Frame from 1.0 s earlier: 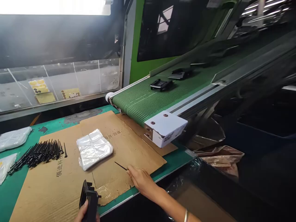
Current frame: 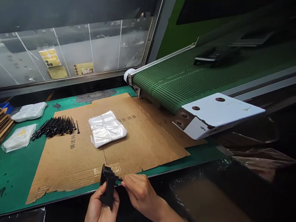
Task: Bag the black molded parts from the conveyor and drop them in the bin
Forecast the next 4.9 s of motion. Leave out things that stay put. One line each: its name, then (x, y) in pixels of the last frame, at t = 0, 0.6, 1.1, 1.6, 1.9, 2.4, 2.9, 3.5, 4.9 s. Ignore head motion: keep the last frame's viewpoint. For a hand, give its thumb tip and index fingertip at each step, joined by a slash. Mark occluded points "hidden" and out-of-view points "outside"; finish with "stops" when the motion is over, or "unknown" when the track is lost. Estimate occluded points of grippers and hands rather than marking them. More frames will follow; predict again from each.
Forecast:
black molded plastic housing: (108, 186) (113, 200) (111, 199) outside outside outside outside outside (115, 210)
thin black plastic stick: (120, 179) (123, 193) (120, 210) (127, 212) outside outside outside outside (124, 216)
left hand: (107, 184)/(107, 182) (114, 195)/(112, 189) (111, 194)/(110, 190) outside/(117, 219) outside outside outside outside/(116, 220) (113, 191)/(111, 187)
right hand: (124, 179)/(126, 193) (125, 202)/(132, 215) (129, 209)/outside (135, 208)/outside outside outside outside outside (132, 215)/outside

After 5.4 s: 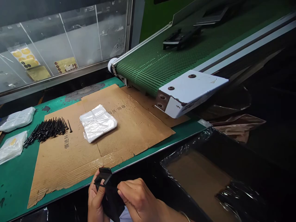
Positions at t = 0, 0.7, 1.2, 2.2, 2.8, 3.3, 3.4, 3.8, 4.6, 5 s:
black molded plastic housing: (109, 193) (105, 181) (105, 175) (107, 176) (106, 176) (107, 178) (107, 178) (108, 181) (103, 176) (106, 171)
thin black plastic stick: (116, 188) (130, 141) (130, 141) (130, 141) (121, 164) (111, 175) (109, 184) (119, 155) (125, 141) (125, 141)
left hand: (104, 181)/(101, 168) (102, 177)/(102, 169) (103, 177)/(103, 168) (103, 181)/(101, 171) (104, 186)/(103, 173) (105, 190)/(102, 176) (104, 190)/(101, 176) (106, 193)/(104, 176) (105, 183)/(105, 177) (99, 192)/(87, 171)
right hand: (123, 189)/(125, 204) (134, 143)/(132, 146) (117, 180)/(110, 162) (121, 183)/(112, 172) (127, 162)/(123, 163) (118, 178)/(117, 189) (117, 180)/(117, 192) (124, 157)/(120, 161) (100, 204)/(102, 171) (115, 158)/(110, 153)

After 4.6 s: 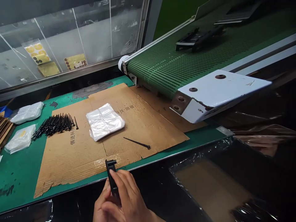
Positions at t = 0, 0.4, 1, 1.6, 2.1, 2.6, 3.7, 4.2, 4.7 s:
black molded plastic housing: (112, 179) (117, 175) (93, 186) (94, 161) (107, 155) (99, 162) (99, 162) (99, 162) (105, 158)
clear plastic bag: hidden hidden hidden hidden (106, 120) (101, 123) (110, 163) (103, 162) (88, 159)
left hand: (111, 184)/(111, 178) (105, 193)/(93, 170) (83, 176)/(101, 167) (101, 161)/(96, 151) (108, 154)/(101, 144) (92, 147)/(77, 136) (102, 164)/(102, 171) (93, 157)/(87, 154) (76, 162)/(78, 155)
right hand: (107, 206)/(110, 172) (124, 161)/(118, 155) (131, 167)/(121, 159) (122, 150)/(117, 145) (105, 126)/(104, 128) (89, 125)/(95, 130) (106, 173)/(118, 173) (107, 150)/(110, 153) (110, 154)/(114, 148)

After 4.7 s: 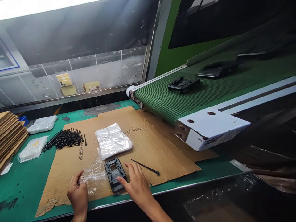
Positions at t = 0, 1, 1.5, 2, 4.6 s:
black molded plastic housing: (116, 175) (121, 189) (117, 181) (131, 184) outside
clear plastic bag: (94, 178) (110, 176) (117, 180) (129, 189) outside
left hand: (82, 179)/(84, 171) (102, 185)/(103, 174) (134, 199)/(136, 197) (109, 190)/(105, 175) unknown
right hand: (118, 174)/(121, 168) (125, 191)/(126, 188) (128, 183)/(129, 168) (134, 181)/(130, 178) outside

